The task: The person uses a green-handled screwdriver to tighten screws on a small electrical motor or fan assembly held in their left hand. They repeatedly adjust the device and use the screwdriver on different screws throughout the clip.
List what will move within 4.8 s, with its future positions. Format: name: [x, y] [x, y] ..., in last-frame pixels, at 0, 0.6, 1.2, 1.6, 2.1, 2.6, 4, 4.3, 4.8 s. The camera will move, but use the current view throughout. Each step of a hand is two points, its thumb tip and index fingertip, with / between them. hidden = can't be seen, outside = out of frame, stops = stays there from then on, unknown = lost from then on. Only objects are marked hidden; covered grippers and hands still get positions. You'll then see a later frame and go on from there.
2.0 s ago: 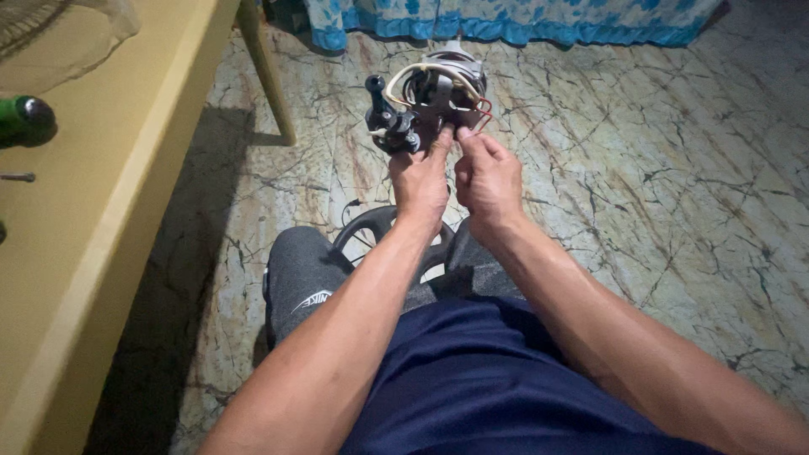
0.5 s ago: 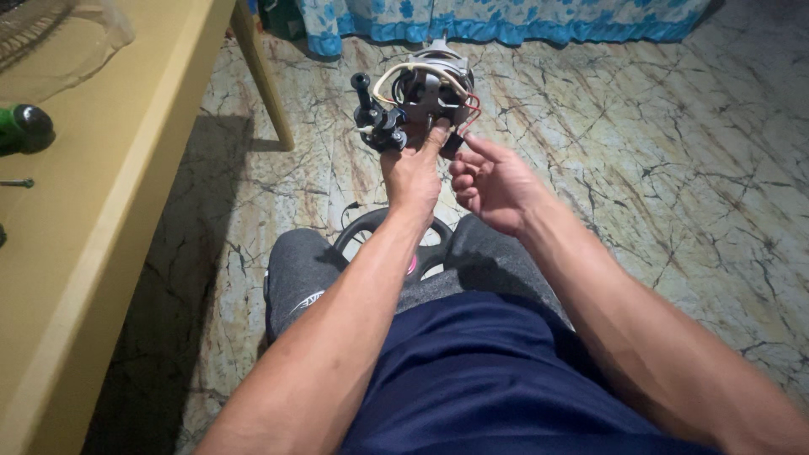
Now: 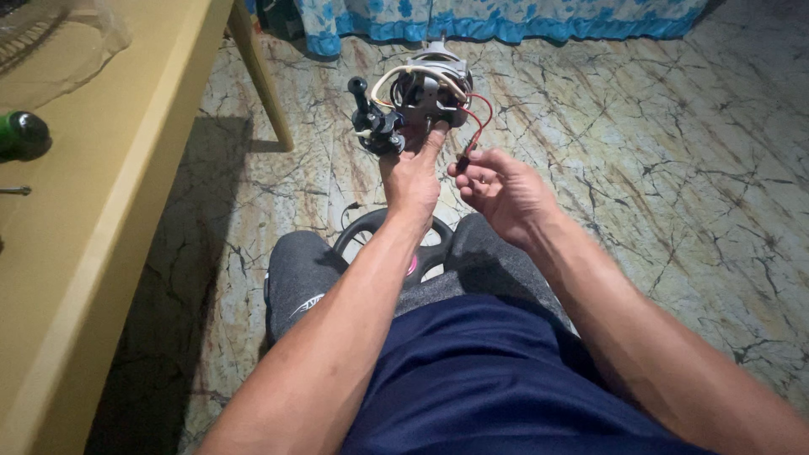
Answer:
left hand: [441, 129]/[437, 127] [442, 129]/[434, 122] [443, 130]/[435, 127] [443, 127]/[436, 118] [445, 126]/[436, 122] [447, 125]/[441, 119] [457, 128]/[452, 126] stops
right hand: [476, 153]/[467, 158] [490, 141]/[473, 151] [485, 128]/[472, 152] [478, 193]/[461, 191] [472, 140]/[460, 144] [463, 127]/[466, 118] [466, 118]/[479, 105] [465, 119]/[468, 106] [471, 116]/[479, 117]

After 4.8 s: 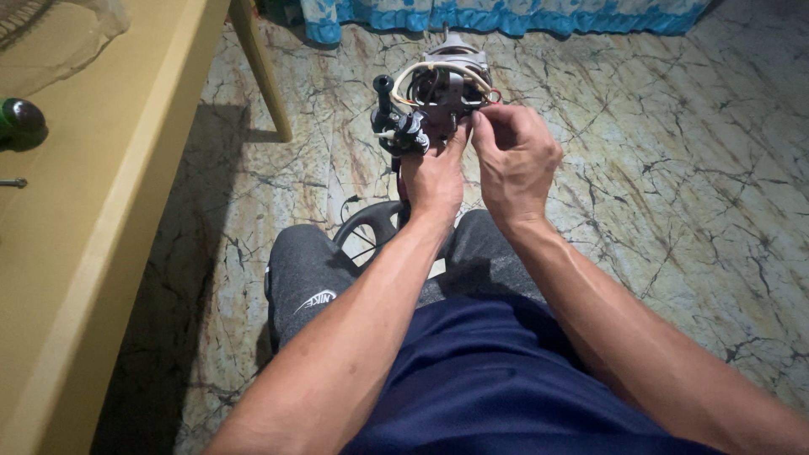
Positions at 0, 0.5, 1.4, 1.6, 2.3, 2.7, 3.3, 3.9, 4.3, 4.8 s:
left hand: [465, 123]/[460, 121] [468, 123]/[461, 120] [470, 125]/[465, 123] [471, 125]/[465, 120] [467, 124]/[460, 123] [464, 126]/[455, 129] [462, 125]/[454, 122] [456, 130]/[452, 133] [450, 134]/[458, 149] [444, 147]/[412, 141]
right hand: [479, 114]/[486, 115] [480, 112]/[487, 115] [484, 110]/[485, 122] [484, 110]/[491, 116] [478, 111]/[486, 120] [474, 113]/[485, 117] [476, 109]/[486, 118] [465, 115]/[483, 123] [458, 121]/[476, 123] [451, 133]/[472, 138]

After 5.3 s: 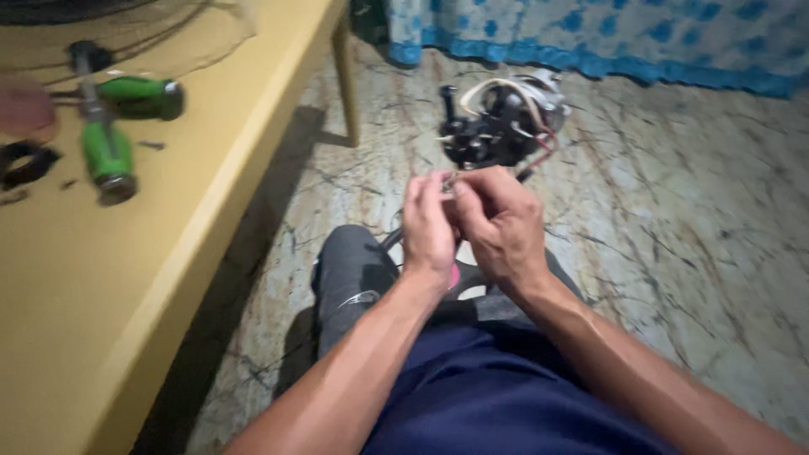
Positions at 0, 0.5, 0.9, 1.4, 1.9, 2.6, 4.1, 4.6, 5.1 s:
green-handled screwdriver with dark shaft: [120, 95] [120, 95] [120, 95] [120, 95] [120, 95] [157, 79] [336, 138] [439, 199] [539, 222]
green-handled screwdriver with silver shaft: [99, 133] [99, 133] [99, 133] [99, 133] [99, 133] [85, 103] [118, 128] stops
small metal screw: [447, 186] [246, 193] [1, 201] outside hidden hidden [27, 211] [27, 211] hidden
left hand: [430, 176]/[448, 175] [102, 146]/[182, 144] [19, 183]/[21, 175] [16, 235]/outside [81, 172]/outside [132, 158]/[69, 138] [210, 137]/[199, 133] [381, 116]/[397, 115] [475, 102]/[479, 97]
right hand: [457, 185]/[456, 182] [190, 196]/[182, 179] [69, 187]/[81, 177] [23, 185]/[29, 177] [138, 93]/[152, 43] [175, 89]/[197, 64] [360, 151]/[343, 163] [449, 262]/[437, 219] [538, 232]/[523, 228]

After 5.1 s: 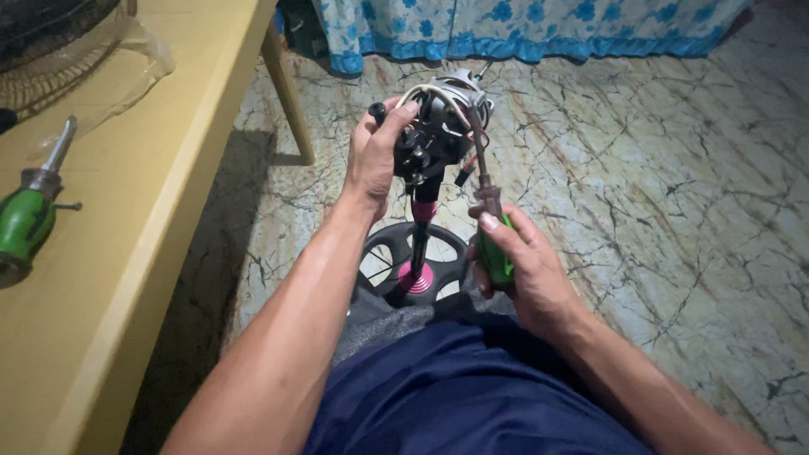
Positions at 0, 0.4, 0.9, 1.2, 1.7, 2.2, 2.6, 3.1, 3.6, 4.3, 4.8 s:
stand fan with exposed motor: [436, 126] [450, 134] [463, 135] [468, 138] [450, 138] [451, 134] [456, 134] [453, 131] [457, 133] [475, 138] [465, 145]
green-handled screwdriver with dark shaft: [490, 212] [511, 222] [538, 238] [538, 239] [530, 243] [525, 243] [532, 240] [547, 245] [515, 222] [558, 230] [552, 227]
left hand: [408, 106]/[414, 100] [443, 120]/[430, 94] [464, 135]/[436, 114] [461, 125]/[445, 106] [367, 191]/[393, 179] [450, 173]/[431, 151] [471, 175]/[442, 149] [362, 136]/[370, 112] [444, 128]/[437, 88] [485, 127]/[446, 94] [489, 152]/[476, 72]
right hand: [491, 223]/[478, 221] [516, 228]/[499, 226] [536, 257]/[527, 248] [539, 262]/[530, 252] [530, 264]/[521, 255] [527, 266]/[518, 257] [535, 265]/[524, 253] [547, 266]/[537, 258] [516, 241]/[509, 228] [551, 251]/[550, 233] [548, 255]/[547, 239]

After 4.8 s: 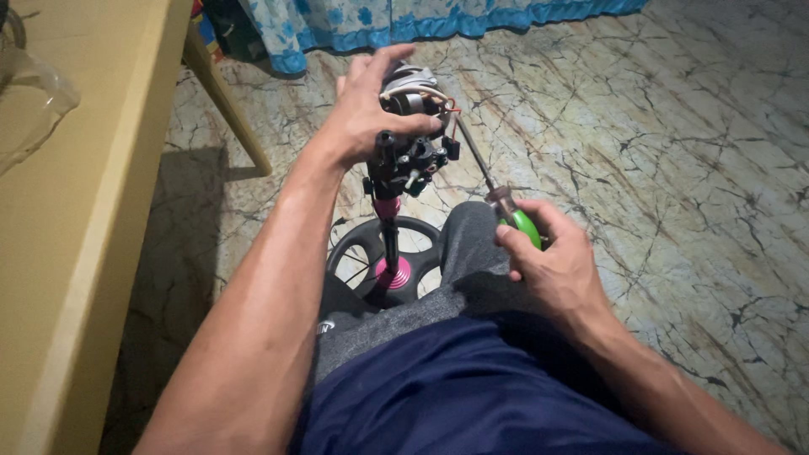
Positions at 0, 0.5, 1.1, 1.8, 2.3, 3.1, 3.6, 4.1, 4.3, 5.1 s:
stand fan with exposed motor: [411, 129] [416, 127] [418, 124] [420, 122] [420, 122] [422, 119] [424, 115] [426, 112] [426, 111] [427, 104]
green-handled screwdriver with dark shaft: [502, 202] [497, 206] [497, 199] [497, 198] [498, 197] [503, 183] [523, 165] [525, 156] [531, 150] [529, 142]
left hand: [433, 133]/[407, 51] [434, 125]/[418, 61] [436, 123]/[419, 63] [435, 121]/[418, 58] [434, 120]/[419, 58] [434, 119]/[418, 57] [435, 113]/[417, 55] [437, 111]/[415, 54] [439, 107]/[412, 54] [437, 103]/[410, 48]
right hand: [503, 231]/[501, 214] [496, 234]/[499, 218] [497, 229]/[499, 212] [496, 226]/[501, 208] [498, 226]/[501, 205] [500, 224]/[528, 187] [542, 177]/[539, 163] [547, 182]/[564, 157] [551, 155]/[557, 142] [552, 160]/[578, 140]

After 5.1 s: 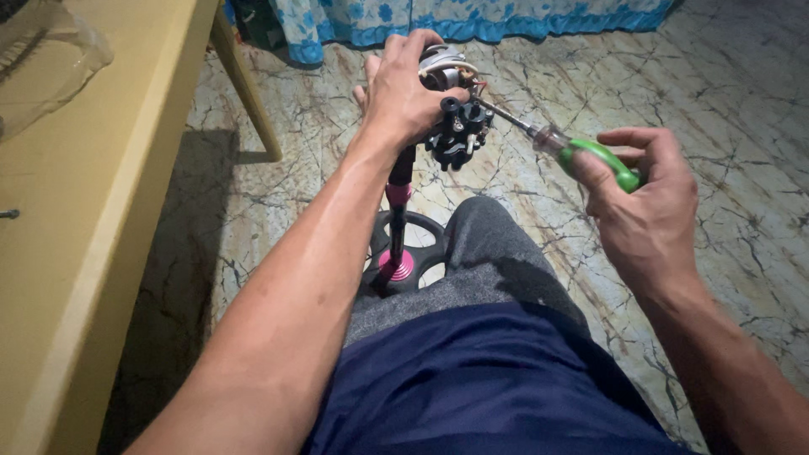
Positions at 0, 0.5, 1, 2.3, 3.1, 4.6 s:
right hand: [579, 161]/[604, 144] [597, 145]/[611, 140] [585, 144]/[622, 120] [584, 148]/[624, 120] [604, 140]/[625, 129] [604, 135]/[623, 133]

